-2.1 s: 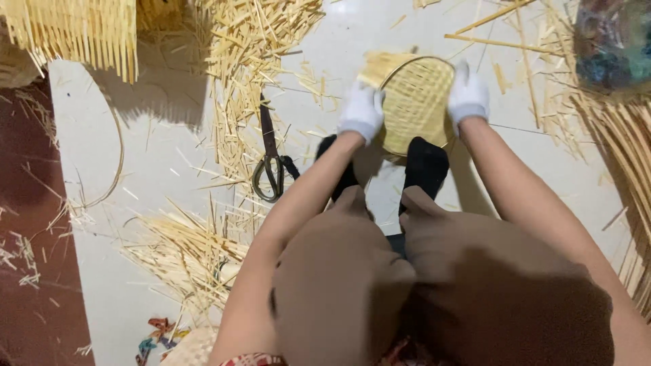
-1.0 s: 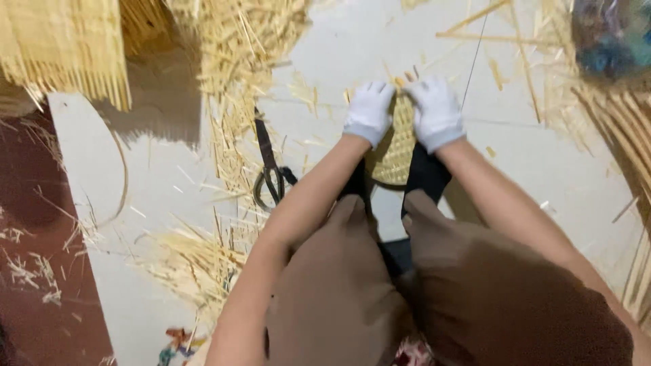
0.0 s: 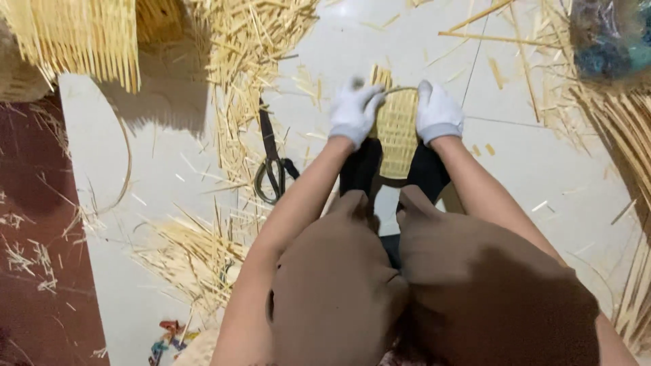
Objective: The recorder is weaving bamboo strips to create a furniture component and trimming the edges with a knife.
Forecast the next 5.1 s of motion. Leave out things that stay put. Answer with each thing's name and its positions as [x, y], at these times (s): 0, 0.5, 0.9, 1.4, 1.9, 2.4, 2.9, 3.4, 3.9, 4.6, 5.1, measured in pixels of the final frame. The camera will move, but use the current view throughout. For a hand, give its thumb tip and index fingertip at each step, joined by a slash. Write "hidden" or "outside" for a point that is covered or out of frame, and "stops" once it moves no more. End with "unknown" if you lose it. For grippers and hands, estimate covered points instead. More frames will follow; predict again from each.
round woven bamboo tray: [398, 132] [392, 144] [396, 138] [406, 140] [417, 121] [408, 133] [402, 140] [401, 140] [419, 87] [413, 90] [412, 91]
left hand: [383, 100]/[383, 91] [373, 109]/[377, 101] [373, 104]/[375, 95] [387, 100]/[383, 103] [331, 102]/[335, 107] [367, 115]/[363, 103] [376, 110]/[373, 123] [377, 106]/[368, 126] [364, 83]/[366, 80] [337, 140]/[330, 123] [336, 141]/[330, 127]
right hand: [421, 84]/[426, 90] [386, 95]/[393, 103] [424, 98]/[425, 85] [448, 124]/[446, 127] [474, 131]/[476, 126] [464, 122]/[467, 123] [401, 84]/[407, 92] [401, 82]/[407, 92] [456, 111]/[459, 93] [389, 114]/[394, 61] [380, 109]/[398, 59]

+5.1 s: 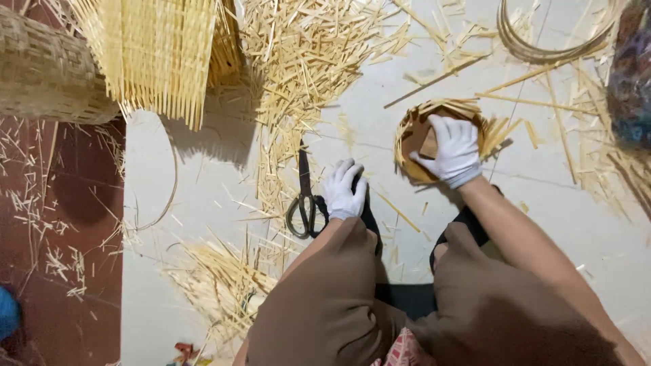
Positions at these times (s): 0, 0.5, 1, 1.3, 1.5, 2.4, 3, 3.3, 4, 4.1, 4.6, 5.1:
round woven bamboo tray: [439, 140] [436, 118] [469, 103] [469, 103] [469, 103] [435, 113] [427, 120] [458, 133] [446, 137] [451, 133] [465, 131] [464, 120]
wooden disc mold with block handle: [432, 141] [428, 120] [468, 102] [468, 102] [468, 102] [436, 115] [426, 122] [446, 124] [435, 127] [434, 126] [446, 122] [442, 114]
large black scissors: [305, 191] [305, 191] [325, 188] [337, 184] [331, 175] [378, 143] [364, 163] [373, 164] [393, 167] [393, 166] [391, 168] [388, 159]
left hand: [364, 181]/[359, 167] [363, 175]/[359, 161] [337, 207]/[317, 200] [341, 196]/[328, 196] [329, 182]/[318, 184] [379, 160]/[369, 159] [362, 178]/[355, 176] [365, 183]/[356, 176] [392, 186]/[381, 181] [389, 185]/[378, 180] [388, 185]/[379, 181] [387, 179]/[376, 174]
right hand: [411, 155]/[430, 113] [407, 133]/[439, 86] [577, 202]/[590, 179] outside outside [487, 151]/[468, 132] [482, 140]/[470, 135] [467, 150]/[473, 124] [455, 153]/[455, 116] [451, 146]/[482, 79] [469, 148]/[486, 93] [462, 136]/[512, 59]

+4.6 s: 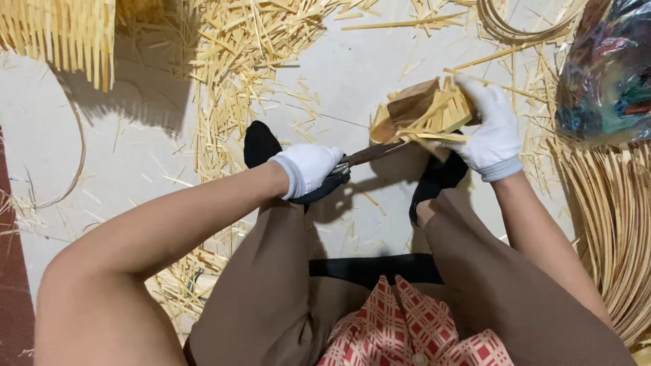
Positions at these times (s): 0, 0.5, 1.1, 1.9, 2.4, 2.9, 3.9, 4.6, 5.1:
wooden disc mold with block handle: [412, 109] [411, 99] [418, 98] [418, 97] [416, 100] [409, 101] [405, 104] [413, 103] [421, 108]
large black scissors: [353, 160] [352, 149] [364, 149] [367, 144] [371, 146] [370, 144] [372, 143] [375, 146] [377, 149]
left hand: [343, 175]/[331, 166] [343, 168]/[329, 159] [346, 163]/[340, 151] [355, 160]/[343, 154] [360, 163]/[345, 157] [357, 163]/[344, 151] [347, 157]/[342, 145] [361, 162]/[349, 151] [361, 163]/[346, 152]
right hand: [430, 141]/[459, 83] [426, 127]/[499, 52] [431, 127]/[457, 89] [433, 118]/[462, 82] [438, 121]/[462, 81] [424, 125]/[466, 71] [433, 122]/[449, 91] [428, 128]/[456, 97] [431, 126]/[456, 100]

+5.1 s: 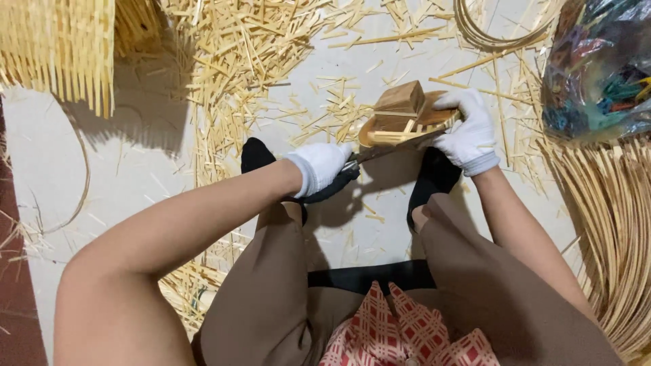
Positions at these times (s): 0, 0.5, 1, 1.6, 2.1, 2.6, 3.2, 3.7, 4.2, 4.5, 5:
round woven bamboo tray: [412, 134] [422, 125] [423, 129] [415, 121] [435, 103] hidden hidden hidden hidden hidden hidden
wooden disc mold with block handle: [407, 116] [415, 110] [415, 111] [408, 108] [436, 84] [415, 114] [378, 108] [378, 108] [392, 157] [385, 159] [391, 161]
large black scissors: [362, 157] [358, 152] [351, 158] [355, 151] [306, 163] [254, 85] [239, 105] stops
left hand: [353, 171]/[339, 162] [347, 165]/[336, 158] [341, 171]/[332, 165] [348, 167]/[335, 159] [293, 175]/[285, 164] [259, 110]/[246, 104] [258, 178]/[251, 165] [290, 215]/[288, 205] [354, 119]/[346, 116] [361, 113]/[357, 108] [381, 120]/[377, 120]
right hand: [419, 132]/[439, 106] [431, 120]/[447, 96] [430, 123]/[447, 97] [428, 129]/[438, 98] [453, 109]/[472, 92] [421, 160]/[439, 132] [547, 122]/[560, 119] [440, 186]/[441, 172] [406, 117]/[406, 112] [404, 121]/[404, 121] [405, 125]/[403, 127]

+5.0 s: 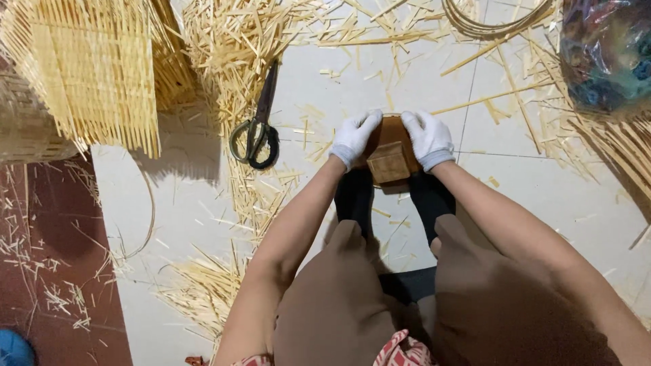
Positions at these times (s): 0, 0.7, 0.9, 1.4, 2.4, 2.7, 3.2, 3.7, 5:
round woven bamboo tray: hidden hidden hidden hidden [400, 159] [395, 159] [391, 164] [389, 154] [386, 164]
wooden disc mold with block handle: [391, 155] [401, 154] [403, 160] [400, 159] [271, 124] stops
left hand: [380, 115]/[382, 115] [402, 168]/[395, 117] [407, 183]/[408, 138] [403, 181]/[409, 145] [357, 131]/[363, 121] [371, 128]/[368, 125] [370, 129]/[366, 126] [368, 119]/[365, 116] [369, 132]/[365, 131]
right hand: [405, 115]/[410, 117] [408, 108]/[416, 106] [412, 115]/[416, 111] [410, 115]/[411, 111] [392, 119]/[396, 116] [393, 117]/[398, 111] [396, 126]/[401, 123] [412, 126]/[417, 124] [388, 125]/[390, 126]

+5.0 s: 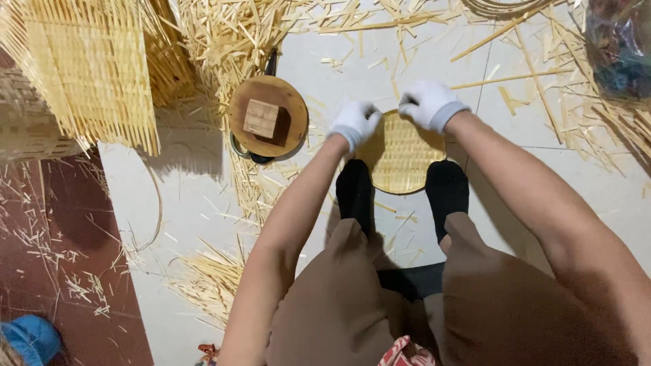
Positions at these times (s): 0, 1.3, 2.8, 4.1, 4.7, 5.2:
round woven bamboo tray: [400, 151] [393, 142] [411, 143] [406, 144] stops
long thin bamboo strip: hidden hidden [435, 78] [406, 103] [401, 101] [480, 141]
left hand: [381, 118]/[377, 118] [359, 127]/[355, 123] [376, 125]/[378, 105] [382, 113]/[377, 110] [383, 111]/[384, 106] [388, 109]/[382, 107]
right hand: [400, 110]/[403, 110] [617, 139]/[627, 135] [447, 92]/[431, 87] [414, 110]/[420, 102] [416, 109]/[415, 101] outside

